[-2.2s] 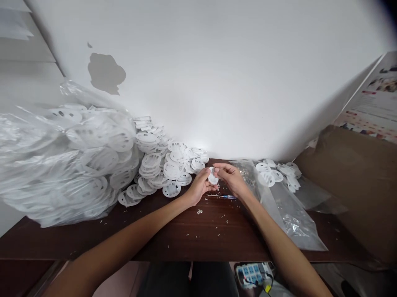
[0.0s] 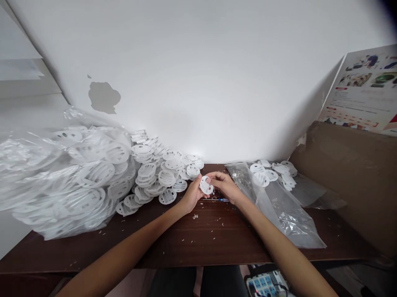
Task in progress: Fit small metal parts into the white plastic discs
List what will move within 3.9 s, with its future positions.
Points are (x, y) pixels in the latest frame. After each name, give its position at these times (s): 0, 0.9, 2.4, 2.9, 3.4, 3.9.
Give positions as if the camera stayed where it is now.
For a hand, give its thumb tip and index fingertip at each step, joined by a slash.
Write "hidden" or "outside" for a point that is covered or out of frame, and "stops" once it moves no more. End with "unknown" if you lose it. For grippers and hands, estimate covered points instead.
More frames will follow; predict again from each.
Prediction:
small blue-handled screwdriver: (219, 200) (219, 200) (212, 179) stops
left hand: (202, 174)/(210, 182) (198, 174)/(203, 179) stops

